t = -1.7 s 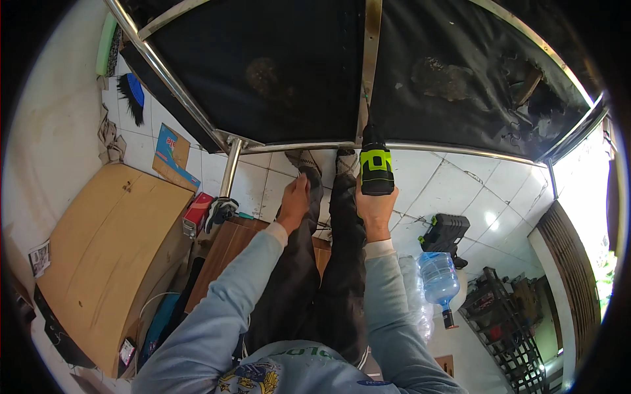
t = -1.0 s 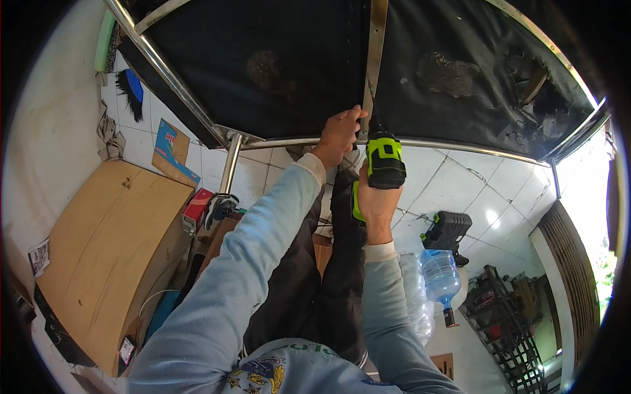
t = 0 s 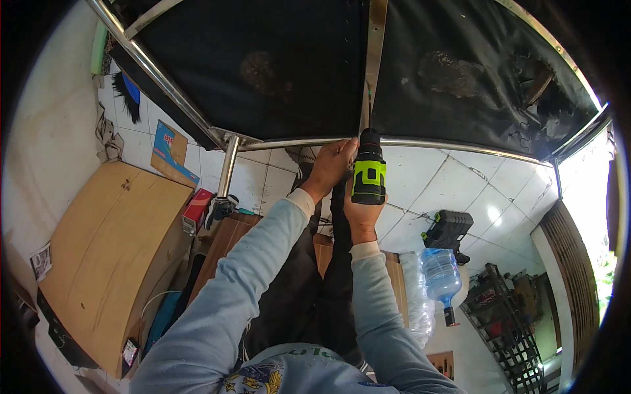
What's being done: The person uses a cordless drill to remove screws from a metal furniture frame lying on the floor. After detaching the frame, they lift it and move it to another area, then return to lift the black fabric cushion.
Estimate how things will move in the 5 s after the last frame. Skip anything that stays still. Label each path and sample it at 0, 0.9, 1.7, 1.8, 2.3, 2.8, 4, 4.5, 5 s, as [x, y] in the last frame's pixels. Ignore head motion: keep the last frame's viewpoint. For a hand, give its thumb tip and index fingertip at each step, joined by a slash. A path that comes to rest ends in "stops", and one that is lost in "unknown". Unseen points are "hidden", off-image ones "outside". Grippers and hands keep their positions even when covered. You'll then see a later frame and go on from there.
green and black cordless drill: [368, 173] [366, 197] [363, 197] [364, 196] [365, 200] [362, 201] [359, 215] [394, 246] [416, 198]
left hand: [355, 140]/[360, 153] [370, 169]/[365, 179] [368, 170]/[364, 177] [368, 169]/[364, 176] [369, 170]/[364, 180] [353, 163]/[354, 173] [368, 136]/[363, 143] [352, 171]/[348, 170] [330, 85]/[335, 96]
right hand: [350, 180]/[356, 176] [355, 207]/[365, 196] [352, 206]/[365, 195] [352, 205]/[365, 195] [353, 205]/[362, 197] [346, 201]/[351, 200] [344, 214]/[349, 211] [377, 248]/[383, 246] [397, 199]/[402, 192]

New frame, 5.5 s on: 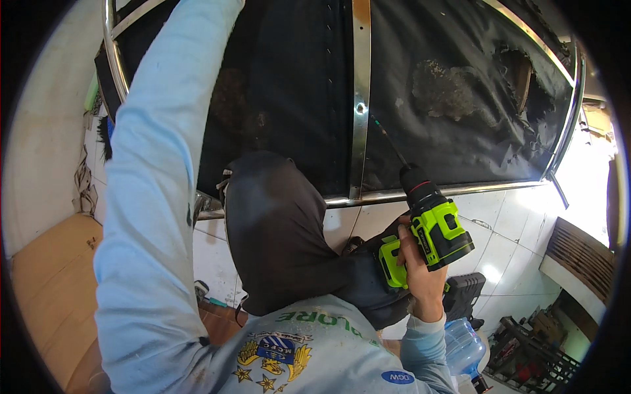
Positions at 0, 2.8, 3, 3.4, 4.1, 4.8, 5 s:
green and black cordless drill: [434, 229] [392, 170] [494, 275] [431, 302] [400, 305] stops
left hand: outside outside outside outside outside [412, 85]/[397, 78] [412, 85]/[396, 78]
right hand: [402, 234]/[406, 223] [426, 242]/[434, 226] [474, 275]/[484, 267] [404, 286]/[420, 292] [372, 296]/[380, 308] [427, 283]/[426, 285] [423, 286]/[424, 286]

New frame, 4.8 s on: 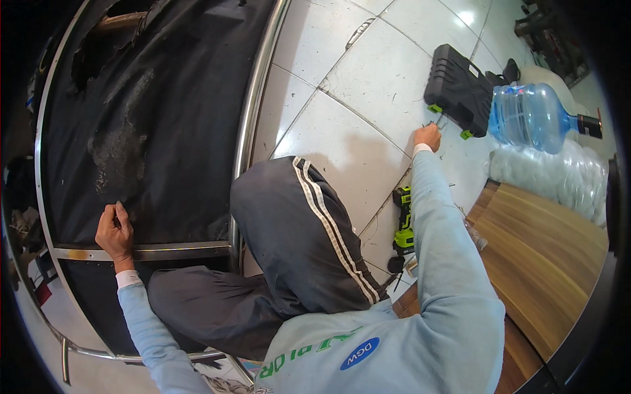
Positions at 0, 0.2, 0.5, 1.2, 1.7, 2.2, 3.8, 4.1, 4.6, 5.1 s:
chrome metal furniture frame: [89, 254] [89, 254] [89, 254] [89, 254] [89, 254] [89, 254] [89, 254] [89, 254] [89, 254] [92, 234]
small bunch of dark screws: [432, 123] [424, 127] [371, 97] hidden hidden hidden hidden hidden hidden hidden
left hand: [118, 202]/[118, 212] [118, 203]/[119, 213] [100, 231]/[117, 232] outside outside outside outside unknown
right hand: [423, 127]/[427, 128] [425, 132]/[427, 130] [375, 114]/[372, 104] unknown

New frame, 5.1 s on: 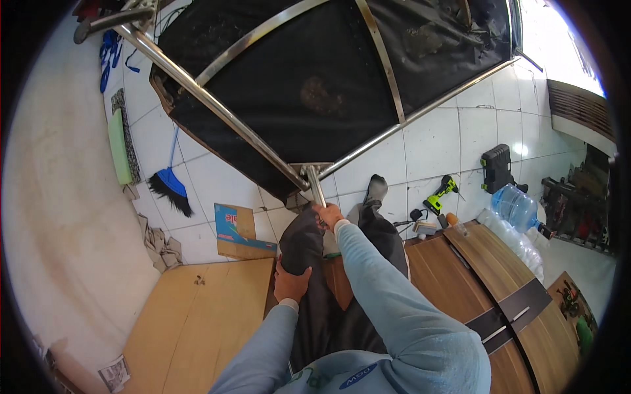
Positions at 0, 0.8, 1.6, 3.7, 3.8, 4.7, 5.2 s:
chrome metal furniture frame: [369, 25] outside outside outside hidden [592, 270] hidden
left hand: [309, 270]/[278, 261] [299, 250]/[273, 247] [82, 31]/[125, 28] [133, 55]/[181, 81] [106, 38]/[176, 61] unknown
right hand: [311, 209]/[315, 210] [315, 245]/[319, 251] [317, 231]/[325, 225] [299, 319]/[315, 302] [330, 370]/[346, 347] unknown

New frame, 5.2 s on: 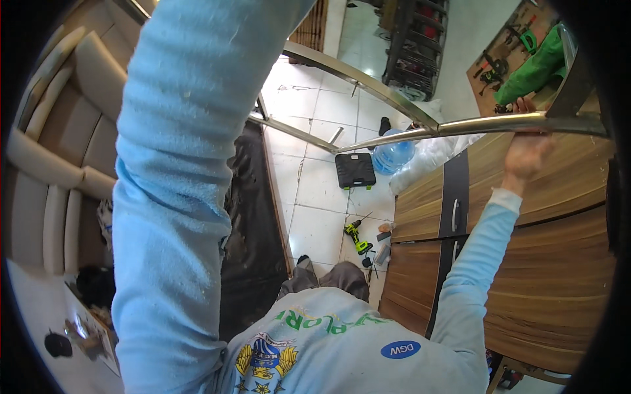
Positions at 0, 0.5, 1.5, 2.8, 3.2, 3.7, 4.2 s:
chrome metal furniture frame: [345, 74] [332, 24] [337, 19] [252, 8] [274, 32] [303, 9] outside
right hand: [556, 132]/[544, 104] [530, 42]/[532, 49] [530, 44]/[526, 48] outside outside outside outside

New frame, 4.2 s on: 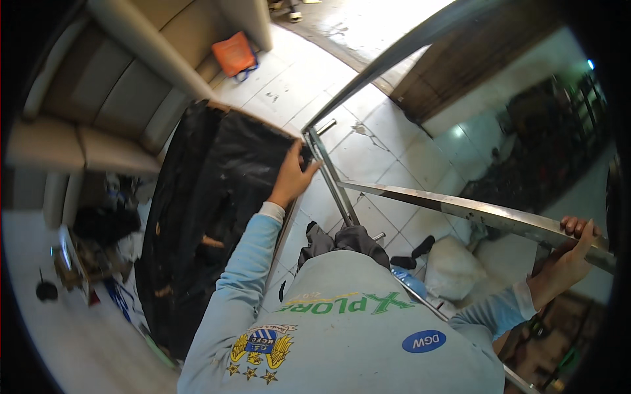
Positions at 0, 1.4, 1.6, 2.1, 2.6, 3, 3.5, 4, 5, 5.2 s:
chrome metal furniture frame: [483, 215] [551, 226] [549, 229] [543, 233] [535, 229] [498, 275] [516, 250] [525, 264] [532, 275] [531, 267]
left hand: [320, 165]/[300, 141] [536, 137]/[533, 134] [541, 155]/[539, 151] [529, 176]/[527, 174] [519, 185]/[517, 184] [521, 185]/[519, 183] [522, 185]/[520, 184] [532, 199]/[528, 195] [539, 221]/[534, 214] [538, 217]/[534, 212]
right hand: [588, 223]/[588, 227] [595, 231]/[594, 235] [595, 227]/[593, 229] [582, 226]/[582, 230] [572, 219]/[573, 223] [546, 209]/[553, 224] [524, 211]/[516, 214] [533, 235]/[523, 234] [542, 253]/[532, 248] [540, 250]/[531, 245]

